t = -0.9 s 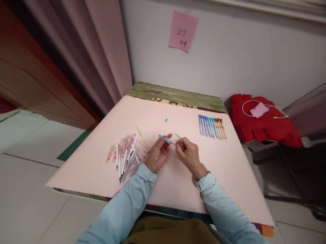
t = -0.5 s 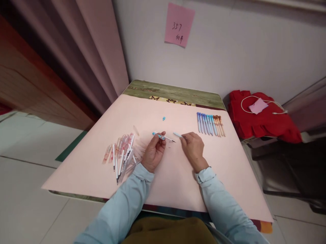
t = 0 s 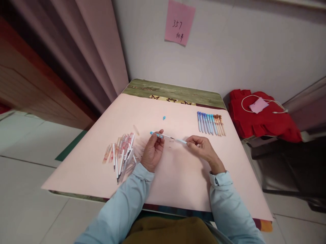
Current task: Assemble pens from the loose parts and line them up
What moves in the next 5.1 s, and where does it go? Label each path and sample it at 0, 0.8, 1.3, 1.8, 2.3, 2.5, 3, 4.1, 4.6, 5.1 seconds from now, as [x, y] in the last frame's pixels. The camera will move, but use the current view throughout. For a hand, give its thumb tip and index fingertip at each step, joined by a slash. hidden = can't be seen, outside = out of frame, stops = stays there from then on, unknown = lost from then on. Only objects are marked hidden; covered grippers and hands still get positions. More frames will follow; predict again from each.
left hand: [156, 134]/[158, 133] [158, 134]/[159, 134] [160, 134]/[160, 134] [160, 134]/[160, 133] [163, 135]/[165, 134] [159, 134]/[160, 134] [161, 135]/[161, 135] [165, 138]/[162, 135] stops
right hand: [188, 144]/[188, 146] [186, 144]/[185, 146] [183, 144]/[182, 146] [183, 144]/[182, 146] [181, 143]/[179, 143] [184, 143]/[182, 144] [182, 145]/[181, 146] [176, 143]/[176, 144] stops

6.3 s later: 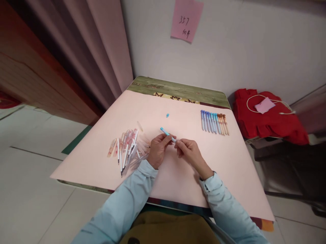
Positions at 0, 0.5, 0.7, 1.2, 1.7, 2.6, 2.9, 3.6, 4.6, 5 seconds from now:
light blue pen upper barrel with refill: [166, 133] [166, 133] [167, 133] [163, 138] [160, 132] [169, 133] [172, 136] [169, 135] [215, 124] [194, 133]
light blue pen lower barrel: [174, 140] [174, 141] [174, 141] [159, 155] hidden hidden hidden [170, 155] hidden hidden
small blue pen topper: [168, 115] [168, 115] [168, 115] [167, 114] [172, 116] [180, 124] [181, 125] [169, 120] [188, 124] [193, 126]
left hand: [172, 136]/[173, 137] [171, 136]/[172, 138] [172, 137]/[173, 139] [163, 136]/[166, 138] [157, 135]/[159, 135] [164, 139]/[165, 135] [169, 142]/[170, 140] [172, 139]/[171, 138] [175, 163]/[177, 161] [172, 164]/[175, 163]
right hand: [177, 141]/[176, 150] [173, 144]/[175, 146] [173, 145]/[174, 151] [171, 118]/[167, 112] [171, 115]/[172, 114] [181, 122]/[179, 120] [184, 123]/[181, 122] [181, 137]/[181, 139] [217, 134]/[217, 137] [200, 145]/[200, 147]

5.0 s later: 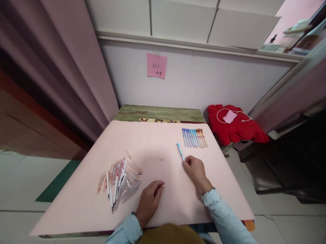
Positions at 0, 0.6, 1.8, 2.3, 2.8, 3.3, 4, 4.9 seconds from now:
light blue pen upper barrel with refill: [180, 151] [180, 152] [180, 152] [180, 152] [180, 152] [192, 136] stops
right hand: [185, 163]/[186, 165] [195, 137]/[194, 138] [196, 137]/[197, 136] [197, 138]/[197, 138] [184, 161]/[186, 159] [196, 144]/[197, 143] [206, 140]/[206, 140] [205, 138]/[207, 137]

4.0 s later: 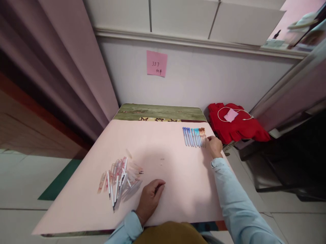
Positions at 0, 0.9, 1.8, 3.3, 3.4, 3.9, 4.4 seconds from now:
tiny metal spring: [162, 159] [162, 159] [162, 159] hidden hidden [152, 130] hidden
left hand: [163, 186]/[165, 186] [163, 186]/[165, 185] [165, 194]/[168, 195] [164, 191]/[166, 193] stops
right hand: [207, 139]/[207, 139] [205, 136]/[208, 135] [198, 175]/[203, 165] [166, 171]/[165, 171] [166, 170]/[165, 170] [154, 131]/[152, 130] [149, 135]/[147, 133]

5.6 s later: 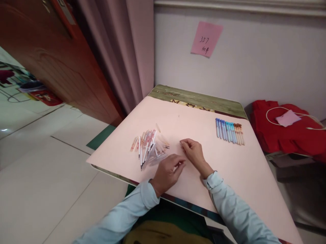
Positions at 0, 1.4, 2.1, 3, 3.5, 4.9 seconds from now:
white pen refill: [148, 155] [145, 159] [177, 147] [194, 136] [204, 134] [180, 135]
translucent pink pen lower barrel: [158, 128] [158, 128] [158, 128] [174, 120] [191, 144] [184, 142]
left hand: [183, 163]/[185, 162] [146, 153]/[144, 158] [173, 154]/[173, 155] [176, 124]/[174, 125] [191, 147]/[191, 146] [182, 141]/[180, 137]
right hand: [182, 142]/[180, 144] [182, 144]/[179, 146] [177, 148]/[174, 149] [196, 135]/[195, 134] [206, 132]/[203, 132] [183, 145]/[182, 143]

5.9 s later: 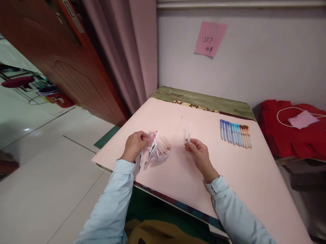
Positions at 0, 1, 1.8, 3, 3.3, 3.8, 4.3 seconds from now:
translucent pink pen lower barrel: [188, 141] [187, 141] [198, 139] [195, 137] stops
translucent pink pen upper barrel: hidden [144, 139] [174, 125] [183, 127] stops
left hand: [148, 141]/[147, 140] [147, 147]/[148, 135] [179, 125]/[170, 122] [188, 131]/[187, 130] stops
right hand: [189, 143]/[187, 141] [188, 143]/[186, 141] [200, 142]/[197, 142] [195, 140]/[197, 140] [199, 139]/[193, 144] [196, 140]/[192, 143] [194, 141]/[193, 142]

